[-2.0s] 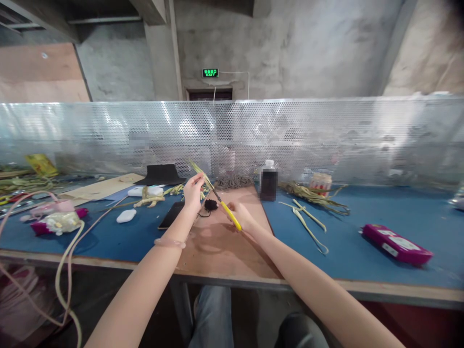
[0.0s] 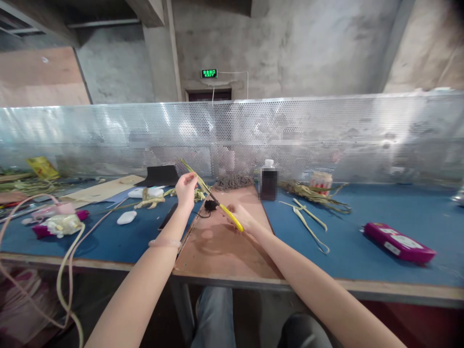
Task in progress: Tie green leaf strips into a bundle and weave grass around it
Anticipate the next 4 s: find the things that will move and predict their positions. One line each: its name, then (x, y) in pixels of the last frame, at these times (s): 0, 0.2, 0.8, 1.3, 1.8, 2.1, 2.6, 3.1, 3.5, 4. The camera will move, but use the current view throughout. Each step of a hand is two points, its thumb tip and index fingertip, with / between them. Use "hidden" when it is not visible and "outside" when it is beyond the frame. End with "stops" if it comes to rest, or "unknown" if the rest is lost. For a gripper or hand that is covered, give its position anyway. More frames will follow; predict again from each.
left hand: (198, 177)/(195, 174) (202, 178)/(198, 173) (205, 179)/(200, 172) (204, 180)/(200, 173) (206, 180)/(202, 173) (206, 180)/(202, 173) stops

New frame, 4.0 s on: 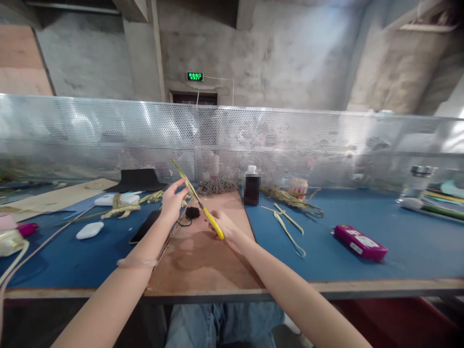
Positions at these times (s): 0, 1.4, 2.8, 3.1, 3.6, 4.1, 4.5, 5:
scissors with yellow and red handles: (209, 217) (215, 210) (230, 227) stops
bunch of green leaf strips: (186, 180) (175, 181) (216, 196) stops
left hand: (191, 188)/(187, 178) (178, 185)/(173, 177) (219, 203)/(217, 208) stops
right hand: (201, 214)/(209, 222) (213, 214)/(221, 215) (218, 205)/(217, 207) stops

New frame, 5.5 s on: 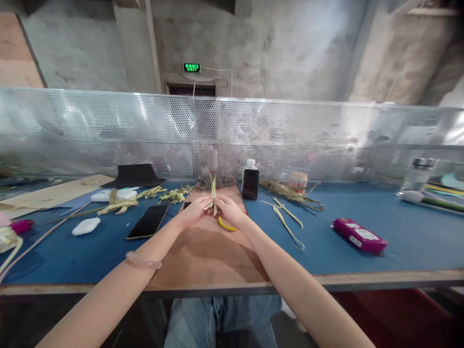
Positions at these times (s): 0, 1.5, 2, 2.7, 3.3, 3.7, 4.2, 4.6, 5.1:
bunch of green leaf strips: (214, 195) (214, 199) (215, 204) (216, 206) (216, 205) (216, 204) (217, 200) (215, 205) (214, 203)
left hand: (217, 199)/(215, 207) (217, 200)/(214, 206) (217, 203)/(221, 207) (219, 209)/(219, 211) (217, 205)/(214, 212) stops
right hand: (211, 198)/(212, 205) (215, 204)/(213, 207) (214, 203)/(216, 208) (214, 202)/(220, 209) (216, 207)/(219, 212) (214, 206)/(218, 212) (217, 202)/(215, 208) (214, 205)/(213, 211) (212, 203)/(215, 211)

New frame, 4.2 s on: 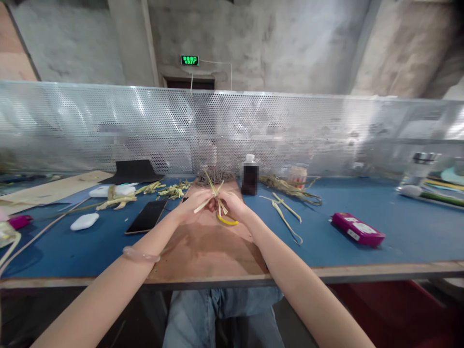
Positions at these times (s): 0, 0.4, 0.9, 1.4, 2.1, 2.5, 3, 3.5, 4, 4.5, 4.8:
bunch of green leaf strips: (215, 195) (213, 200) (213, 198) (211, 190) (211, 186) (215, 183) (214, 186) (216, 187) (221, 188) (218, 188) (217, 187)
left hand: (216, 195)/(215, 202) (214, 197)/(215, 201) (215, 197)/(216, 201) (210, 194)/(205, 198) (202, 193)/(198, 197) (191, 187)/(185, 192) (204, 186)/(207, 188) (218, 192)/(221, 193) (221, 193)/(224, 195) (223, 203)/(215, 209) (222, 201)/(214, 208)
right hand: (215, 197)/(214, 203) (212, 200)/(211, 206) (211, 198)/(214, 205) (219, 195)/(222, 201) (224, 189)/(226, 195) (244, 182)/(245, 186) (222, 184)/(221, 188) (216, 188)/(211, 187) (213, 187)/(212, 188) stops

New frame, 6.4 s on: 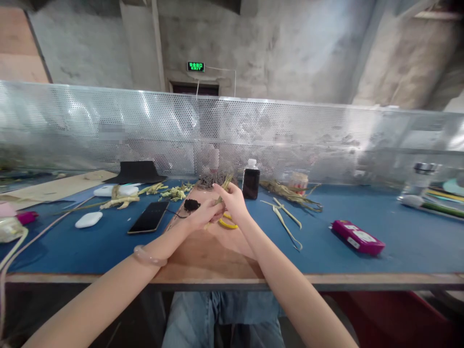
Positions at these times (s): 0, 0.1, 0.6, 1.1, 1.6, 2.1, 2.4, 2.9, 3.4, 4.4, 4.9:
left hand: (229, 204)/(217, 212) (229, 203)/(216, 212) (224, 196)/(213, 210) (225, 200)/(216, 207) (226, 206)/(214, 212) (223, 204)/(215, 212) (226, 204)/(227, 203) (226, 207)/(226, 206) (223, 199)/(218, 206) (226, 204)/(215, 211) (225, 203)/(222, 209)
right hand: (216, 186)/(223, 194) (217, 185)/(223, 193) (217, 188)/(221, 193) (214, 194)/(218, 199) (213, 195)/(216, 201) (213, 196)/(213, 200) (217, 191)/(221, 197) (213, 197)/(218, 202) unknown

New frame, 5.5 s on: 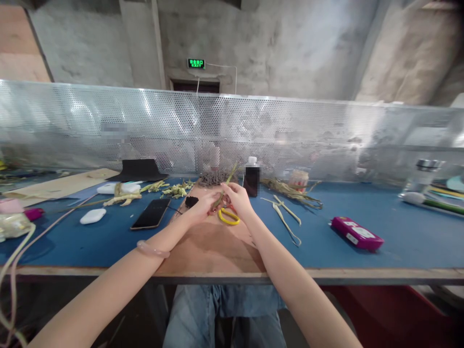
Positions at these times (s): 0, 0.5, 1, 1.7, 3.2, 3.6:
scissors with yellow and red handles: (228, 214) (228, 214) (228, 214) (228, 214) (223, 212) (221, 199)
bunch of green leaf strips: (226, 185) (223, 186) (191, 179) (168, 180) (176, 175) (174, 174)
left hand: (225, 194)/(223, 199) (225, 204)/(222, 206) (202, 182)/(200, 189) (179, 181)/(181, 187) (188, 181)/(192, 182) (188, 181)/(189, 181)
right hand: (223, 185)/(225, 193) (219, 188)/(222, 194) (211, 197)/(213, 193) (191, 208)/(190, 209) (218, 213)/(222, 210) (212, 195)/(216, 204)

